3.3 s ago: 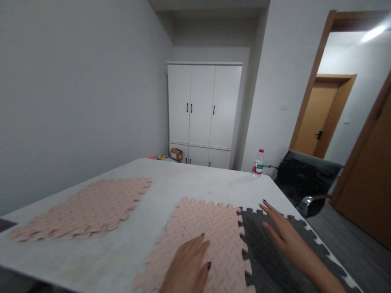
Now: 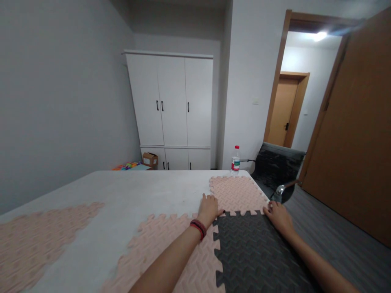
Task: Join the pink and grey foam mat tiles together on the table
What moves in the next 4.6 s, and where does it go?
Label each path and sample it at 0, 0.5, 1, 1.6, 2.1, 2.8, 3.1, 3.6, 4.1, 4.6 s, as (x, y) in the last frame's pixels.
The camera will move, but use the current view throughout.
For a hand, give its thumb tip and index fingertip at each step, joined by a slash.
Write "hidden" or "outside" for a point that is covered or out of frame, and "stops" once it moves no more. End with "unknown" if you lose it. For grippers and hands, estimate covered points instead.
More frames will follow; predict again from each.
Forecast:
pink foam mat tile: (37, 240) (37, 240) (37, 240) (8, 258) (189, 191) (187, 196) (188, 197) (186, 194) (183, 194) (186, 191)
left hand: (224, 209)/(217, 201) (243, 216)/(244, 206) (178, 269)/(185, 259) outside (130, 218)/(132, 218) (155, 214)/(155, 211) (166, 206)/(166, 198) (171, 212)/(173, 201) (168, 214)/(173, 204) (168, 212)/(172, 202)
right hand: (265, 208)/(268, 205) (250, 205)/(253, 197) (250, 211)/(251, 202) (198, 237)/(198, 225) (212, 188)/(209, 188) (203, 201)/(208, 198) (196, 197)/(200, 191) (178, 210)/(183, 200) (186, 209)/(184, 202) (204, 185)/(207, 180)

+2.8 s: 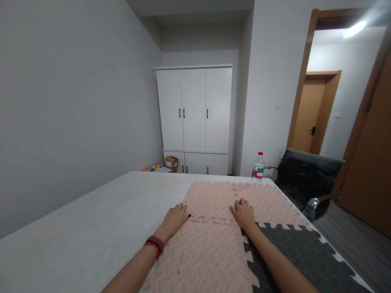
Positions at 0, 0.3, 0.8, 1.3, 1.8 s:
left hand: (188, 215)/(187, 212) (197, 208)/(196, 200) (201, 214)/(201, 203) stops
right hand: (231, 206)/(236, 204) (226, 202)/(228, 196) (208, 213)/(211, 203) (215, 213)/(212, 206) (229, 190)/(231, 186)

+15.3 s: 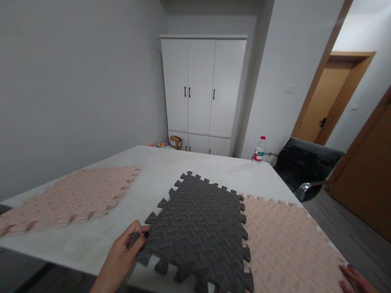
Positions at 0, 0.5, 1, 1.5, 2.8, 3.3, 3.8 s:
dark grey foam mat tile: (200, 224) (200, 228) (200, 232) stops
pink foam mat tile: (79, 194) (79, 194) (79, 194) (79, 194) (65, 201) (162, 140) (272, 184)
left hand: (151, 232)/(140, 241) (152, 239)/(144, 244) (160, 251)/(156, 239) (258, 273)/(254, 249) (107, 212)/(92, 219) (141, 167)/(140, 166) (245, 188)/(243, 186)

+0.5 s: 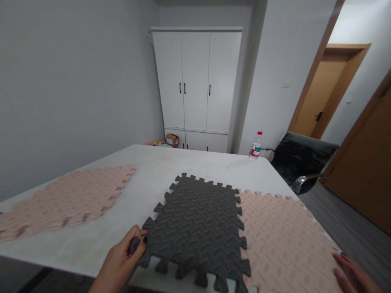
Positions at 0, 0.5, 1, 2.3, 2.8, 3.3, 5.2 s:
pink foam mat tile: (73, 195) (73, 195) (73, 195) (54, 204) (154, 138) (268, 178) (254, 178)
left hand: (148, 238)/(141, 244) (156, 250)/(152, 238) (254, 266)/(251, 243) (102, 213)/(86, 220) (134, 166)/(133, 165) (242, 184)/(239, 182) unknown

